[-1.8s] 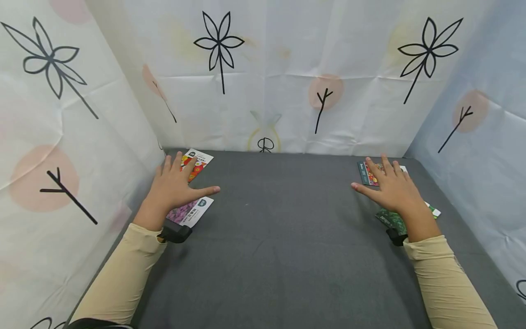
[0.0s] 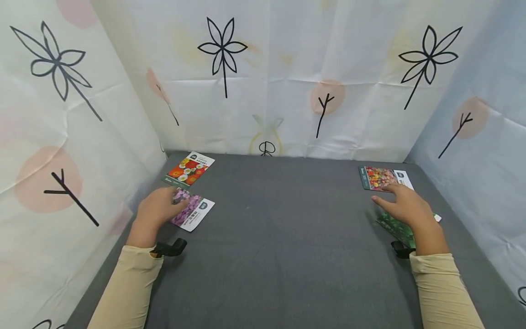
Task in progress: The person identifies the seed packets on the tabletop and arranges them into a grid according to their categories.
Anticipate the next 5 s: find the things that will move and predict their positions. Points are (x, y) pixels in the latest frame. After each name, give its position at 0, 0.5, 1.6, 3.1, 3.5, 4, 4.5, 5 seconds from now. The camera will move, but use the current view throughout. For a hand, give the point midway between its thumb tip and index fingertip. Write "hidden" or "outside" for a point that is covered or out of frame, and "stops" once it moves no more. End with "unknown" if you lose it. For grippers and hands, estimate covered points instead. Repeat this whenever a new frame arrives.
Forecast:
left hand: (181, 197) (177, 200) (178, 204) (181, 208) stops
right hand: (378, 194) (383, 194) (390, 196) (392, 204) (393, 206) (394, 208) stops

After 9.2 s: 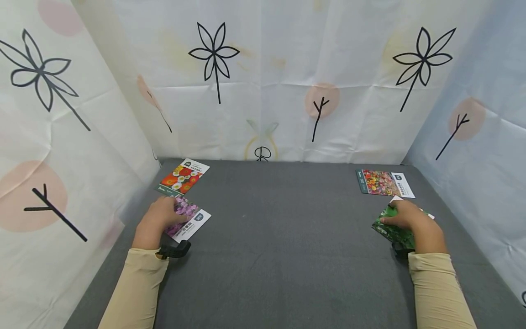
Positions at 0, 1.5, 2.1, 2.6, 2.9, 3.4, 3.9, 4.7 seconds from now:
green leafy seed packet: (402, 225) (397, 223) (395, 223) (393, 223) (390, 222) (387, 221) (386, 221) (379, 220)
right hand: (388, 214) (383, 214) (380, 213) (378, 213) (376, 214) (373, 214) (371, 215) (363, 215)

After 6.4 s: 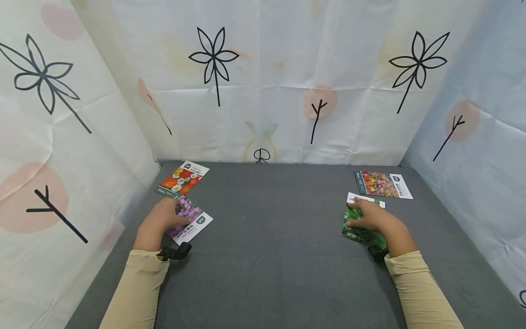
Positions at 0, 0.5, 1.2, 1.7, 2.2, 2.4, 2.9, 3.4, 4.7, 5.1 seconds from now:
green leafy seed packet: (365, 220) (363, 220) (360, 220) (359, 220) (357, 220) (356, 221) (353, 220) (351, 221) (348, 221) (346, 222)

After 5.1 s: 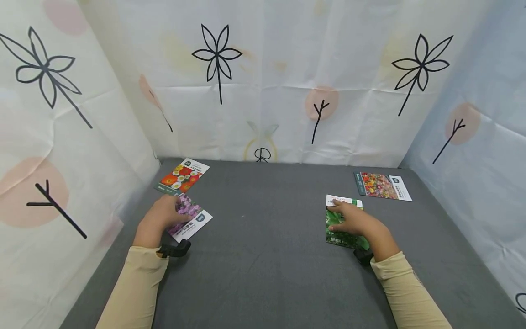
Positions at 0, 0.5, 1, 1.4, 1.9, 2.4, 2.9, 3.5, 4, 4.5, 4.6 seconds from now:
green leafy seed packet: (346, 222) (342, 222) (336, 223) (333, 224) (327, 225) (323, 227) (320, 228) (317, 229) stops
right hand: (328, 221) (324, 222) (319, 223) (314, 224) (309, 226) (305, 228) unknown

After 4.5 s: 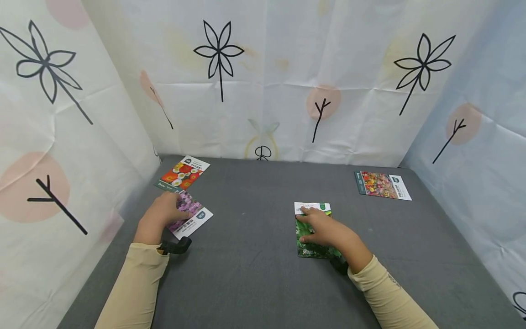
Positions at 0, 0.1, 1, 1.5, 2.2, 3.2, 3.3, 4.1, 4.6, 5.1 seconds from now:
purple flower seed packet: (184, 215) (184, 215) (187, 215) (193, 215) (200, 215) (208, 215) (209, 216) (219, 217) (226, 218) (232, 219)
left hand: (183, 210) (183, 210) (187, 210) (193, 209) (200, 208) (210, 209) (212, 209) (223, 211) (230, 213) (236, 215)

